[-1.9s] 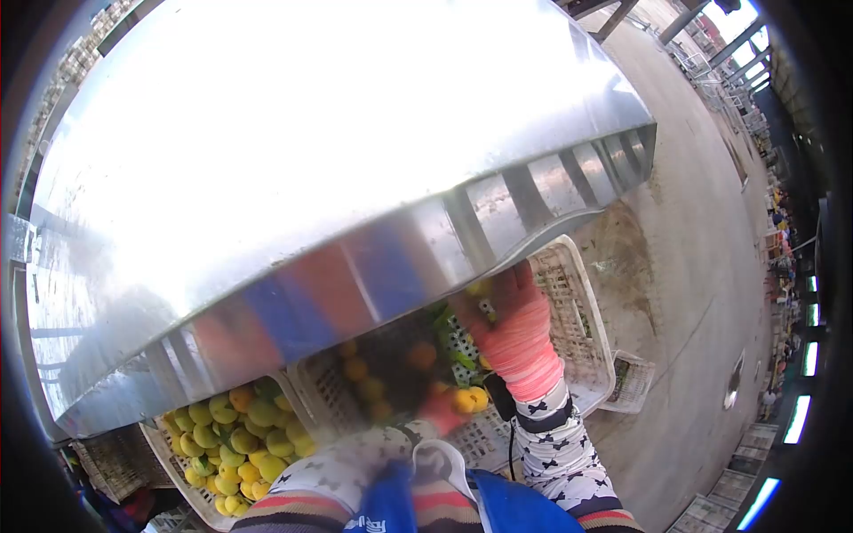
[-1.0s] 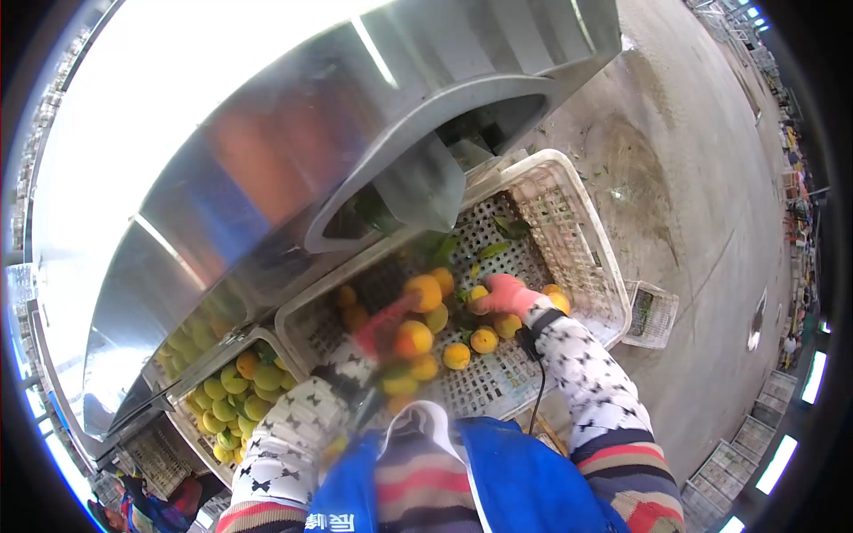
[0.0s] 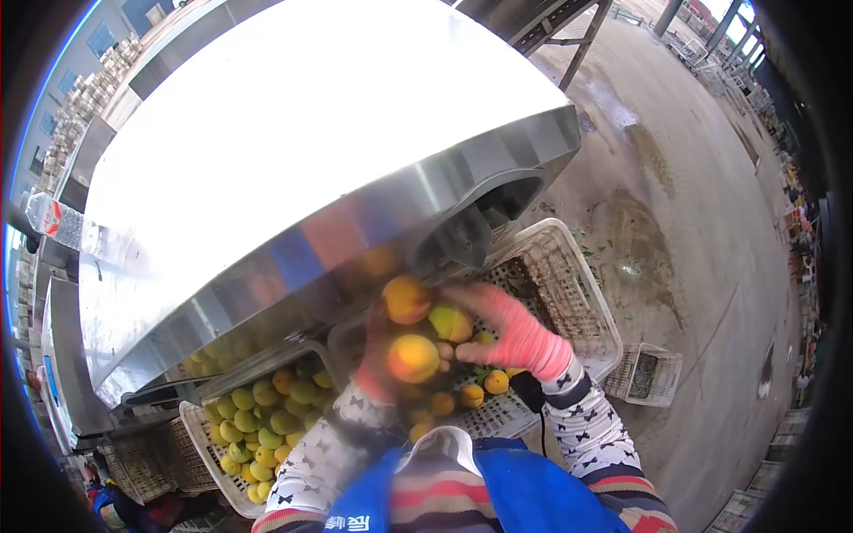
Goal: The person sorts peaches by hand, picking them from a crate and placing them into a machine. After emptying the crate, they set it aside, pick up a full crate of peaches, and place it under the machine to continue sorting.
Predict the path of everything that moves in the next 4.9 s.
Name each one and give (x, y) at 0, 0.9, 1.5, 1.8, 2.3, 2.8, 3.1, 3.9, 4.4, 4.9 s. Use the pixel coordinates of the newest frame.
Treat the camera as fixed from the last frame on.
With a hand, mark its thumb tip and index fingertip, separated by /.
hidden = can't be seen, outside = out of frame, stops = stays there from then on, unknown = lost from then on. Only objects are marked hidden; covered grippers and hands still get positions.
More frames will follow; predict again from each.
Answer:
orange-yellow peach: (407, 300) (427, 303) (469, 300) (458, 240) hidden hidden hidden hidden hidden hidden
red-blushed peach: (412, 357) (433, 347) (443, 346) (435, 314) (444, 305) (467, 242) (461, 236) hidden hidden hidden
yellow peach: hidden hidden hidden hidden hidden (479, 338) (479, 338) (488, 319) (486, 286) hidden
orange peach: hidden hidden hidden hidden hidden (458, 328) (458, 328) (458, 345) (455, 304) (435, 307)
left hand: (417, 316)/(446, 298) (445, 322)/(422, 277) (447, 313)/(455, 281) (451, 321)/(436, 296) (443, 318)/(442, 297) (423, 316)/(436, 296) (456, 339)/(457, 332) (456, 345)/(461, 336) (484, 320)/(485, 279) (457, 314)/(448, 290)
right hand: (456, 348)/(448, 282) (451, 283)/(472, 219) (466, 327)/(472, 267) (448, 243)/(475, 211) (437, 332)/(457, 284) (460, 261)/(483, 210) (452, 250)/(459, 212) (491, 334)/(485, 306) (482, 317)/(499, 253) (450, 302)/(464, 252)

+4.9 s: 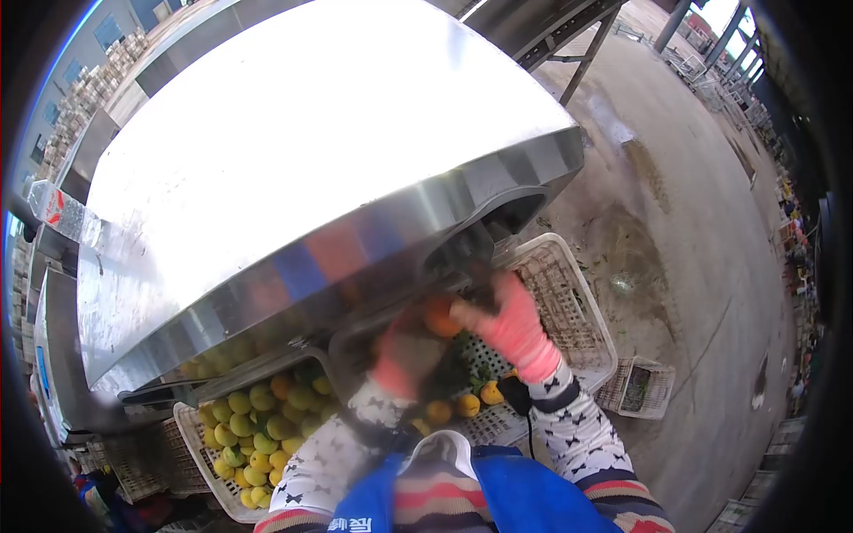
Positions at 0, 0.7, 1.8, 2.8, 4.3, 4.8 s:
orange peach: (443, 316) (470, 277) hidden hidden hidden hidden
green-yellow peach: hidden hidden hidden hidden (445, 343) (450, 323)
yellow peach: hidden hidden hidden hidden (403, 338) (400, 316)
left hand: (460, 324)/(452, 300) (444, 282)/(475, 272) (430, 419)/(416, 405) (432, 428)/(435, 411) (379, 348)/(432, 328) (399, 321)/(435, 310)
right hand: (457, 311)/(470, 264) (461, 301)/(478, 248) (512, 390)/(513, 382) (448, 241)/(464, 205) (460, 275)/(492, 236) (466, 316)/(472, 269)

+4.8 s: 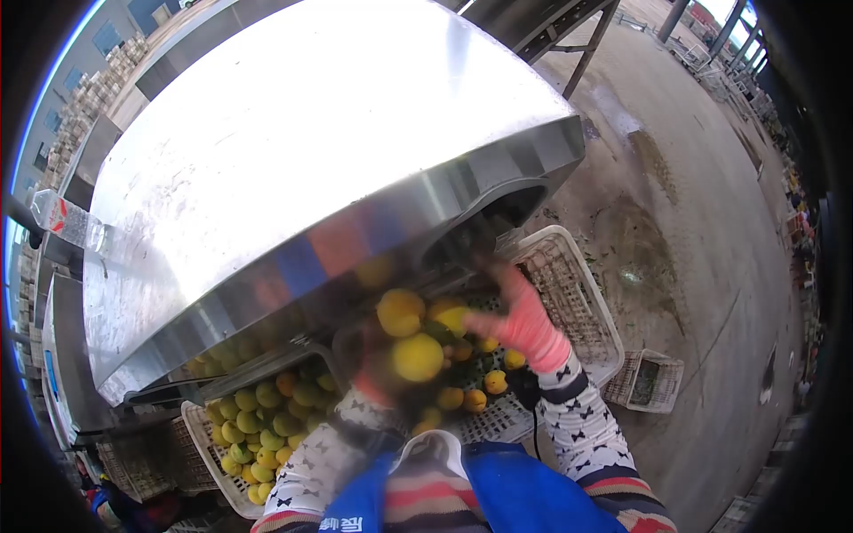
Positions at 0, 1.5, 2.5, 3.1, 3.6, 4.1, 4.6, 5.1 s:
green-yellow peach: (450, 318) (473, 246) hidden hidden hidden hidden hidden hidden
yellow peach: (400, 312) (422, 308) hidden hidden hidden hidden hidden hidden
green-yellow peach: (417, 357) (424, 354) (435, 322) (471, 247) hidden hidden hidden hidden
yellow peach: (488, 342) (488, 342) (488, 342) (488, 342) (488, 342) (500, 307) hidden hidden
orange-yellow peach: (461, 349) (461, 349) (461, 349) (461, 349) (461, 349) (470, 351) (437, 334) (457, 311)
left hand: (397, 317)/(437, 306) (410, 309)/(446, 303) (454, 341)/(445, 311) (451, 330)/(454, 318) (459, 410)/(461, 391) (471, 364)/(465, 344) (430, 338)/(440, 326) (436, 327)/(460, 319)
right hand: (465, 312)/(471, 263) (462, 262)/(483, 224) (453, 236)/(470, 201) (458, 260)/(493, 219) (513, 274)/(519, 257) (497, 327)/(504, 290) (452, 231)/(466, 207) (452, 332)/(460, 272)

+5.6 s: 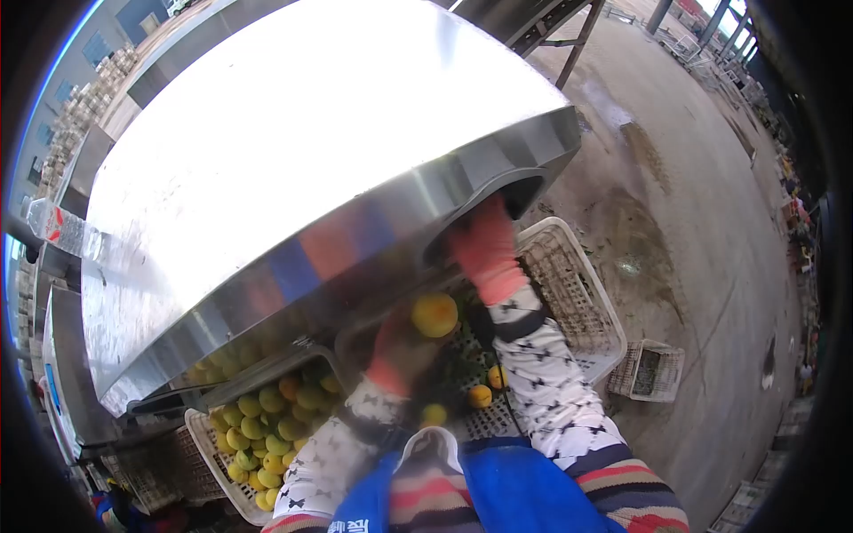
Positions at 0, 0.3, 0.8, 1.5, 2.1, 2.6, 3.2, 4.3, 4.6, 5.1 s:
yellow peach: (435, 316) (456, 316) hidden hidden hidden hidden hidden hidden hidden hidden
yellow peach: hidden hidden hidden (506, 330) (471, 234) hidden hidden hidden hidden hidden
green-yellow peach: (433, 414) (433, 414) hidden hidden hidden (429, 317) (458, 225) hidden hidden hidden
red-blushed peach: hidden hidden hidden hidden (434, 416) (419, 365) (442, 329) hidden hidden hidden
orange-yellow peach: (497, 377) (497, 377) (497, 377) (497, 377) (497, 377) (497, 377) (497, 377) (497, 377) (497, 377) (487, 351)
left hand: (444, 323)/(440, 305) (460, 320)/(460, 289) (458, 412)/(457, 400) (441, 441)/(440, 430) (450, 414)/(452, 404) (425, 327)/(443, 312) (455, 316)/(449, 293) (428, 344)/(421, 323) (409, 347)/(406, 332) (416, 370)/(415, 366)
right hand: (442, 223)/(458, 201) (450, 339)/(454, 278) (448, 226)/(469, 193) (509, 347)/(504, 319) (459, 246)/(485, 210) (455, 314)/(463, 260) (449, 233)/(475, 209) (454, 234)/(474, 199) (515, 266)/(523, 249) (492, 360)/(488, 349)

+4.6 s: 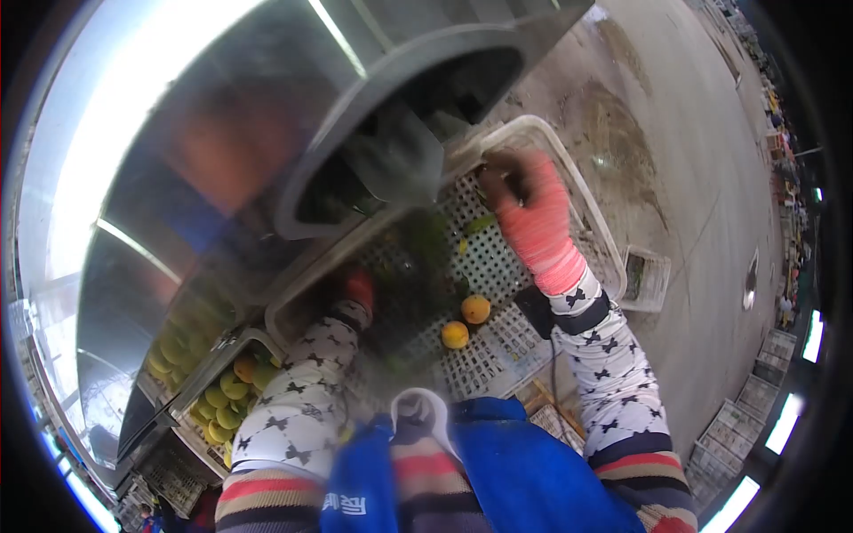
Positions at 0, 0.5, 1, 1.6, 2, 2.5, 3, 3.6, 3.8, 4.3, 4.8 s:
large white plastic crate: (440, 280) (440, 280) (440, 280) (440, 280) (440, 280) (440, 280) (440, 280) (440, 280) (440, 280) (446, 259) (475, 252)
orange-yellow peach: (476, 309) (455, 291) (438, 184) hidden hidden hidden hidden hidden hidden hidden hidden
orange peach with leaf: (454, 334) (454, 334) (441, 334) (366, 299) (388, 304) (411, 239) hidden hidden hidden hidden hidden
small yellow peach: hidden hidden hidden (357, 379) (374, 396) (384, 367) (365, 282) (385, 190) hidden hidden hidden
left hand: (365, 288)/(360, 270) (377, 315)/(375, 310) (448, 344)/(442, 322) (320, 293)/(388, 288) (334, 289)/(422, 294) (351, 272)/(424, 280) (389, 287)/(362, 241) (359, 308)/(396, 256) (330, 333)/(360, 290) (263, 329)/(282, 315) (334, 340)/(307, 313)
right hand: (478, 196)/(488, 169) (462, 305)/(456, 286) (444, 208)/(451, 138) (389, 310)/(396, 209) (386, 359)/(393, 246) (398, 282)/(424, 173) (360, 172)/(386, 107) (369, 219)/(396, 151) (346, 151)/(379, 118) (546, 313)/(596, 294) (530, 325)/(533, 313)

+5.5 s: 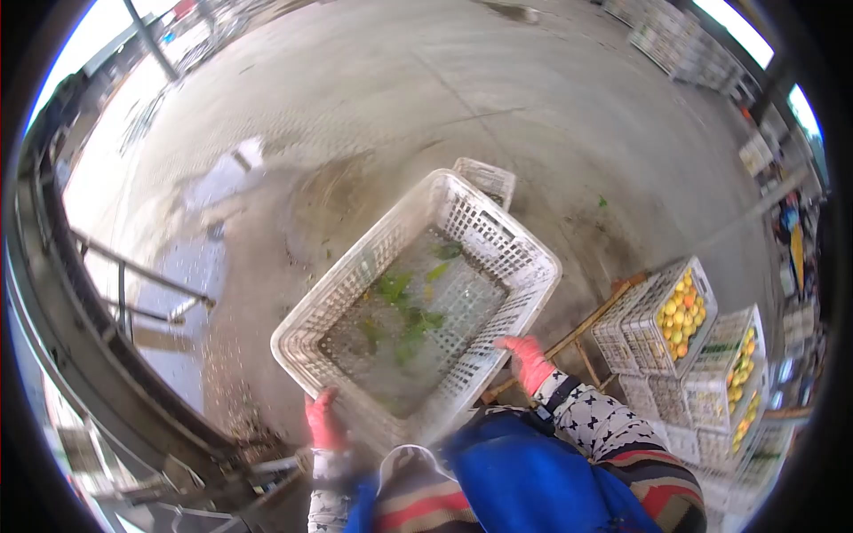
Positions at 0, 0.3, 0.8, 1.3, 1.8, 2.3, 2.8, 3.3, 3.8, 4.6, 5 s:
large white plastic crate: (416, 313) (426, 255) (448, 157) (494, 179) (398, 210) (398, 210) (398, 210) (386, 225) (387, 221) (367, 194) (367, 194)
white plastic crate with teal markings: (484, 187) (484, 187) (484, 187) (484, 187) (484, 187) (484, 187) (466, 205) (485, 224) (503, 179) (432, 178) (443, 177)
left hand: (328, 391)/(323, 378) (352, 265)/(335, 251) (432, 152)/(413, 138) (475, 151)/(469, 136) (413, 234)/(403, 228) (343, 323)/(338, 322) (393, 337)/(392, 340) (376, 241)/(364, 251) (392, 245)/(385, 247) (392, 195)/(400, 191) (410, 177)/(416, 174)
right hand: (494, 340)/(493, 333) (472, 305)/(471, 307) (514, 298)/(511, 297) (498, 383)/(496, 384) (491, 358)/(494, 360) (434, 229)/(434, 216) (432, 219)/(432, 209) (464, 252)/(465, 243) (471, 145)/(476, 148) (422, 115)/(424, 124) (438, 114)/(443, 121)

